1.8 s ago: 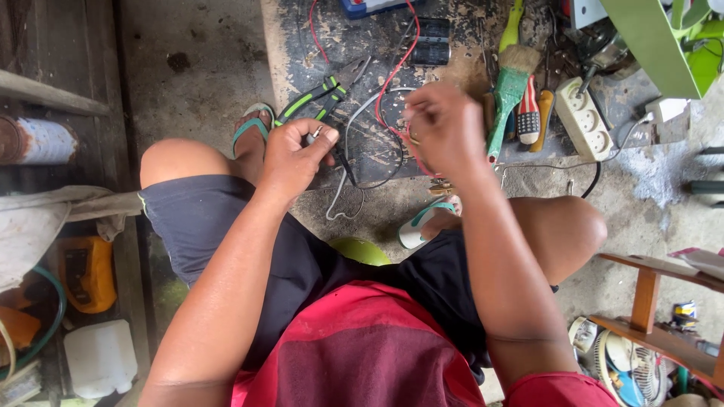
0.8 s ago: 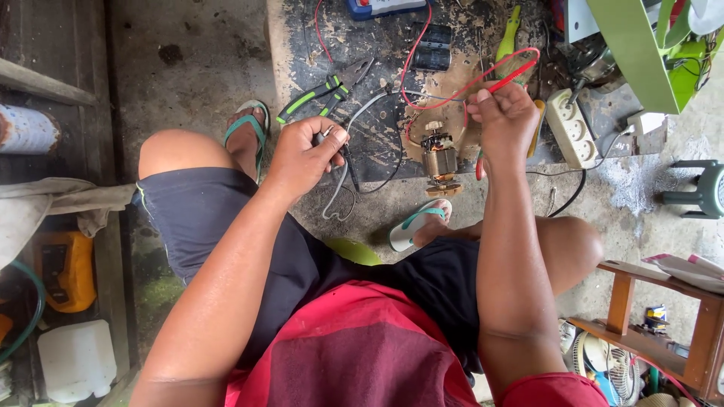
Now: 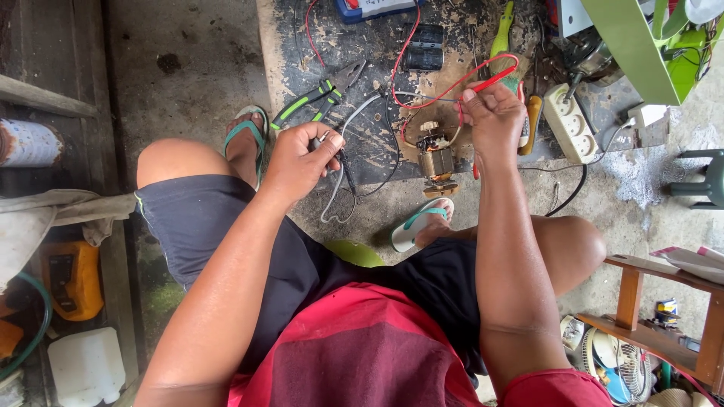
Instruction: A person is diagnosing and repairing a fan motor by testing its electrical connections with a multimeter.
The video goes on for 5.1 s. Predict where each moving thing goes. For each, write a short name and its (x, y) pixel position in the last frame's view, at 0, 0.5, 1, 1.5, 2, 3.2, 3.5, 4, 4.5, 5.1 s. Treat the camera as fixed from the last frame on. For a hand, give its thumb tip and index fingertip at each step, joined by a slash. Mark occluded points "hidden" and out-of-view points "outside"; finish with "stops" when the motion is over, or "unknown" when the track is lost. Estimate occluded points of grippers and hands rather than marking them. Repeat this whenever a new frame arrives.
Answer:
red multimeter probe: (492, 80) (495, 81) (495, 80) (492, 81) (471, 89) (494, 88) (494, 89) (491, 87) (479, 87) (436, 100)
right hand: (467, 91)/(470, 86) (470, 90)/(472, 87) (467, 91)/(473, 94) (467, 90)/(471, 90) (446, 97)/(453, 87) (465, 93)/(475, 94) (466, 93)/(476, 93) (465, 92)/(473, 91) (448, 95)/(459, 91) (409, 113)/(419, 109)

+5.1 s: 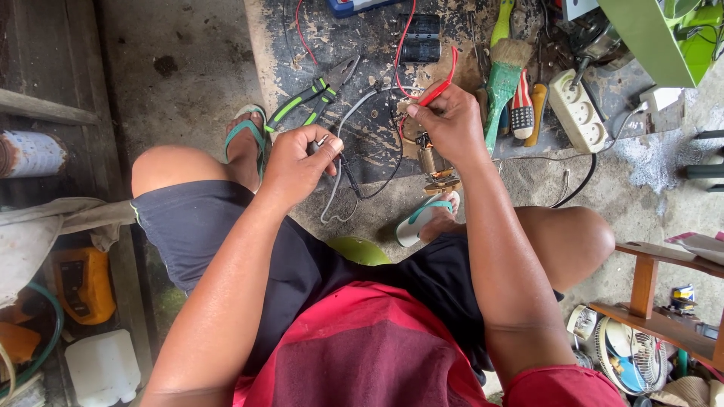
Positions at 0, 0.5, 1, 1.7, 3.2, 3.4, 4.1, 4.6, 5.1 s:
red multimeter probe: (433, 94) (431, 96) (432, 93) (432, 94) (435, 98) (433, 99) (384, 145) (372, 161) (373, 160)
right hand: (406, 109)/(416, 104) (404, 111)/(413, 103) (404, 107)/(414, 103) (402, 108)/(412, 103) (407, 113)/(413, 108) (406, 113)/(413, 106) (365, 161)/(365, 156) (355, 172)/(360, 164) (358, 169)/(360, 163)

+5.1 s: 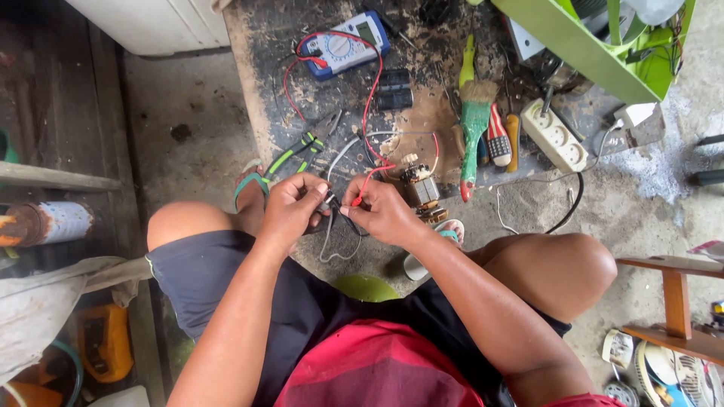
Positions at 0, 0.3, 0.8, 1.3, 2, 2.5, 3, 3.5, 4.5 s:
red multimeter probe: (358, 200) (373, 184) (414, 141) (409, 141) (410, 149) (418, 144) (432, 133) (424, 131) (426, 154)
black multimeter probe: (343, 215) (346, 214) (347, 220) (350, 220) (376, 208) (379, 225) (394, 215) (398, 217) (405, 212)
grey power cord with plug: (330, 222) (330, 226) (326, 228) (326, 228) (328, 182) (330, 186) (328, 178) stops
left hand: (322, 189)/(327, 186) (326, 190)/(327, 191) (335, 199)/(337, 199) (337, 200)/(340, 199) (372, 210)/(372, 219) (384, 206)/(384, 209) (392, 187)/(392, 185) (396, 192)/(395, 189) (396, 185)/(394, 186)
right hand: (345, 210)/(345, 204) (350, 198)/(347, 195) (395, 147)/(395, 145) (391, 143)/(390, 146) (387, 154)/(390, 149) (402, 145)/(399, 140) (420, 143)/(421, 136) (402, 145)/(405, 141) (410, 159)/(414, 151)

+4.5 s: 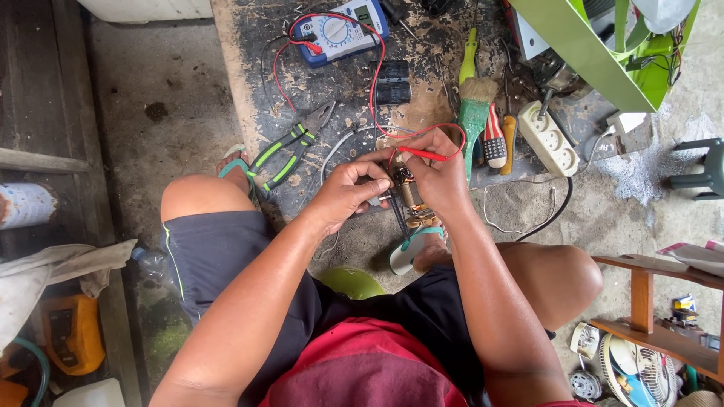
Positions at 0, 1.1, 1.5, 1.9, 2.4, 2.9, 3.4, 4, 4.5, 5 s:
red multimeter probe: (422, 154) (429, 149) (430, 148) (471, 132) (465, 133) (464, 131) (465, 128) stops
right hand: (405, 158)/(409, 150) (408, 150)/(413, 143) (405, 149)/(411, 142) (449, 135)/(453, 131) (441, 134)/(446, 128) (440, 130)/(445, 125) stops

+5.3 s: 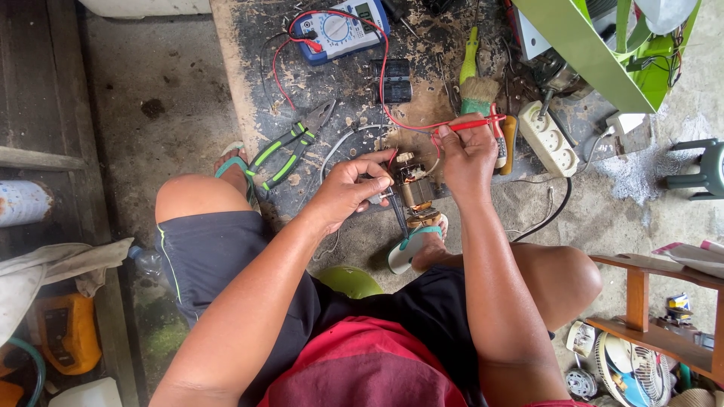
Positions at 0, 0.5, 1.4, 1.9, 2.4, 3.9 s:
red multimeter probe: (467, 124) (443, 137) (431, 140) (430, 140) (428, 141) (410, 166)
black multimeter probe: (399, 211) (400, 211) (399, 209) (398, 208) (397, 208) (372, 169)
grey power cord with plug: (322, 171) (324, 170) (322, 170) (322, 170) (323, 170) (319, 236)
left hand: (388, 182)/(388, 184) (389, 181)/(387, 183) (388, 181)/(386, 182) (388, 181)/(385, 182) (386, 179)/(384, 181) (360, 155)/(356, 159)
right hand: (441, 126)/(448, 125) (415, 144)/(420, 145) (407, 144)/(413, 139) (410, 146)/(415, 140) (407, 145)/(412, 141) (382, 179)/(389, 173)

